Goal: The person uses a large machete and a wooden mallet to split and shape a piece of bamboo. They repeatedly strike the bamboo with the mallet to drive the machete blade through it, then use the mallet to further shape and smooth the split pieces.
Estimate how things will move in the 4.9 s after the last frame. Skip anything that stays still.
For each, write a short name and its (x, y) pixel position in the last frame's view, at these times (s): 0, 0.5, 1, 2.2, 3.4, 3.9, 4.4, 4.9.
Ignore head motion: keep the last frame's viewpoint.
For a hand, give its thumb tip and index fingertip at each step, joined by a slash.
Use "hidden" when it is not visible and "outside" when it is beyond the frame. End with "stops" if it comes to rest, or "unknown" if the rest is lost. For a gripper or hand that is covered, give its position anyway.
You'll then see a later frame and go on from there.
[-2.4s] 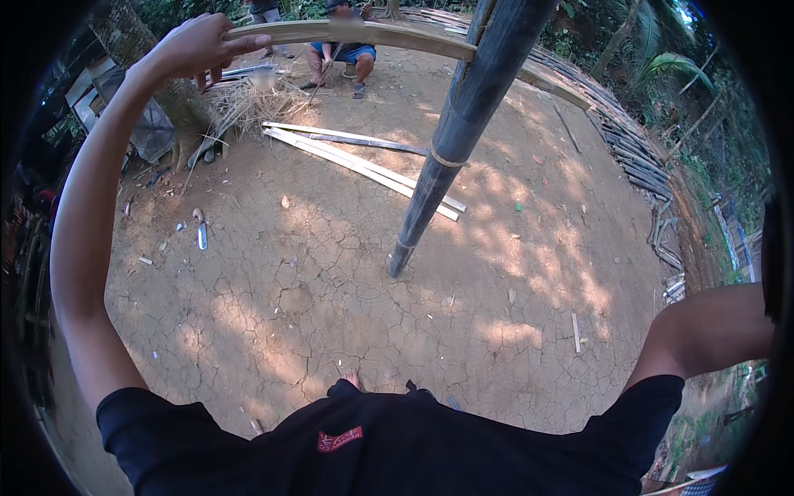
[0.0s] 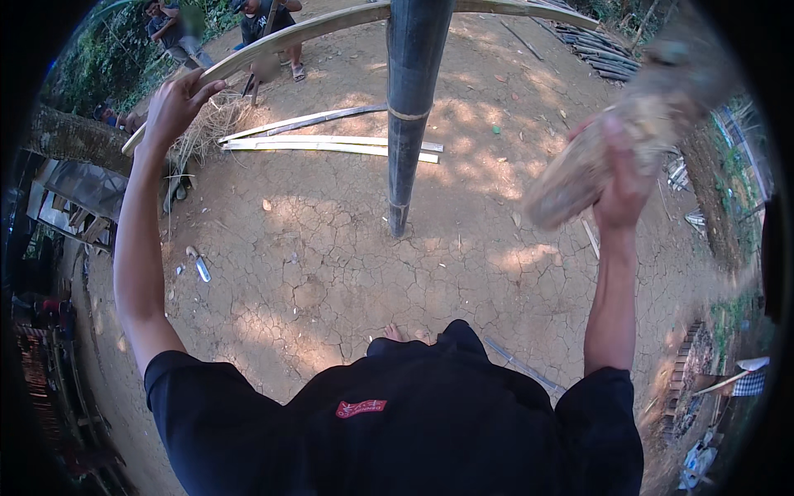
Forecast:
wooden log mallet: (639, 124) (684, 236) (584, 220) hidden (713, 241) (644, 124) (606, 125) (559, 129)
long flat bamboo strip: (360, 15) (376, 49) (408, 61) (387, 28) (466, 56) (377, 51) (380, 34) (357, 44)
left hand: (223, 83)/(197, 88) (232, 116)/(203, 122) (248, 122)/(206, 140) (240, 71)/(204, 79) (434, 58)/(442, 86) (326, 118)/(302, 149) (311, 77)/(274, 89) (321, 78)/(288, 74)
right hand: (615, 127)/(622, 97) (659, 296)/(665, 235) (578, 263)/(560, 252) unknown

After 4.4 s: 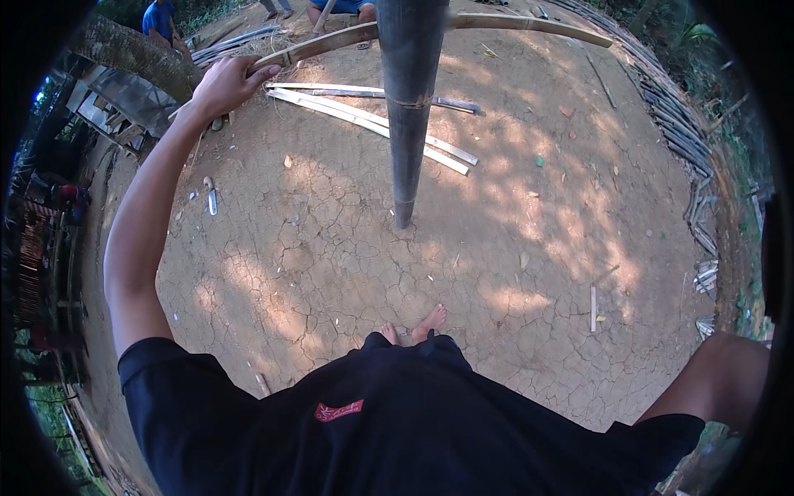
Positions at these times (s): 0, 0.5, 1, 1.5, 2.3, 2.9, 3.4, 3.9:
wooden log mallet: (611, 194) (544, 182) (567, 171) (563, 198) (647, 283) (700, 200) (688, 168) (537, 123)
long flat bamboo strip: (372, 31) (339, 40) (363, 73) (445, 60) (455, 94) (403, 62) (404, 57) (381, 22)
left hand: (280, 72)/(252, 76) (282, 76)/(261, 66) (267, 104)/(251, 93) (252, 66)/(247, 57) (528, 127)/(509, 127) (304, 168)/(280, 197) (273, 145)/(245, 159) outside

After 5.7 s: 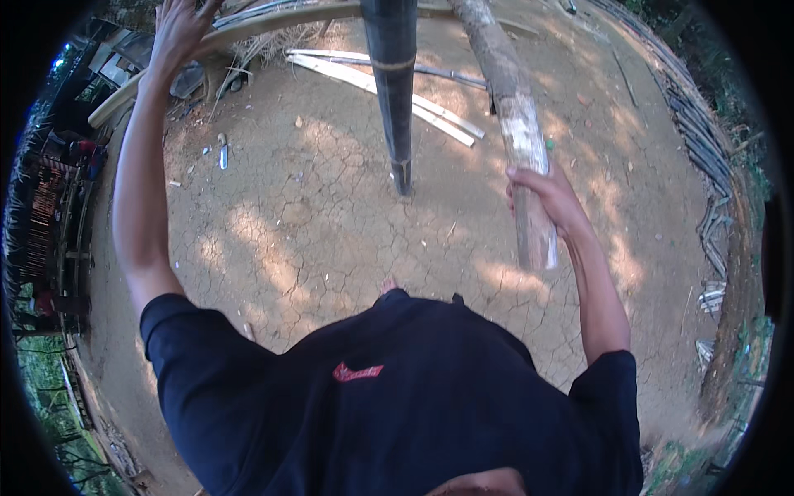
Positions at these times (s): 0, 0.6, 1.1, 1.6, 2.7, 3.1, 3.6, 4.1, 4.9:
wooden log mallet: (515, 112) (487, 105) (578, 71) (634, 9) (530, 107) (467, 127) (486, 107) (628, 17) (511, 96)
long flat bamboo strip: (316, 12) (303, 30) (315, 11) outside (341, 29) (328, 74) (318, 59) (341, 48) (360, 83)
left hand: (263, 33)/(243, 18) (238, 76)/(198, 78) (211, 57)/(175, 66) (236, 27)/(197, 36) (278, 60)/(251, 58) (253, 102)/(229, 104) (230, 90)/(191, 109) (253, 101)/(224, 126) (291, 132)/(267, 150)
right hand: (512, 160)/(515, 150) (483, 181)/(489, 166) (547, 176)/(559, 147) (643, 40)/(634, 4) (514, 155)/(533, 143) (451, 198)/(471, 181) (465, 172)/(476, 166) (592, 33)/(597, 25) (592, 5)/(600, 5)

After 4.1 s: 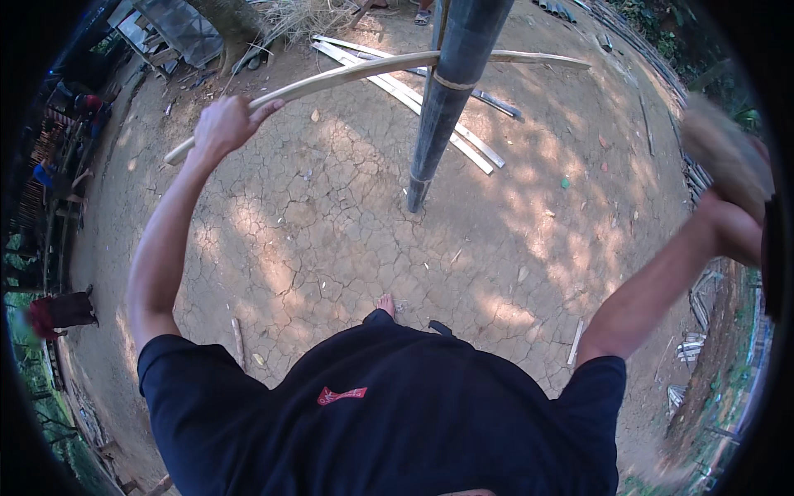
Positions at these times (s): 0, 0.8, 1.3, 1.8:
wooden log mallet: (726, 155) (578, 174) (512, 187) hidden
long flat bamboo strip: (397, 62) (403, 101) (391, 137) (391, 122)
left hand: (280, 106)/(241, 130) (318, 146)/(287, 160) (328, 165)/(296, 178) (334, 150)/(301, 161)
right hand: (693, 163)/(689, 137) (699, 127)/(696, 112) (500, 217)/(503, 215) (634, 130)/(655, 118)

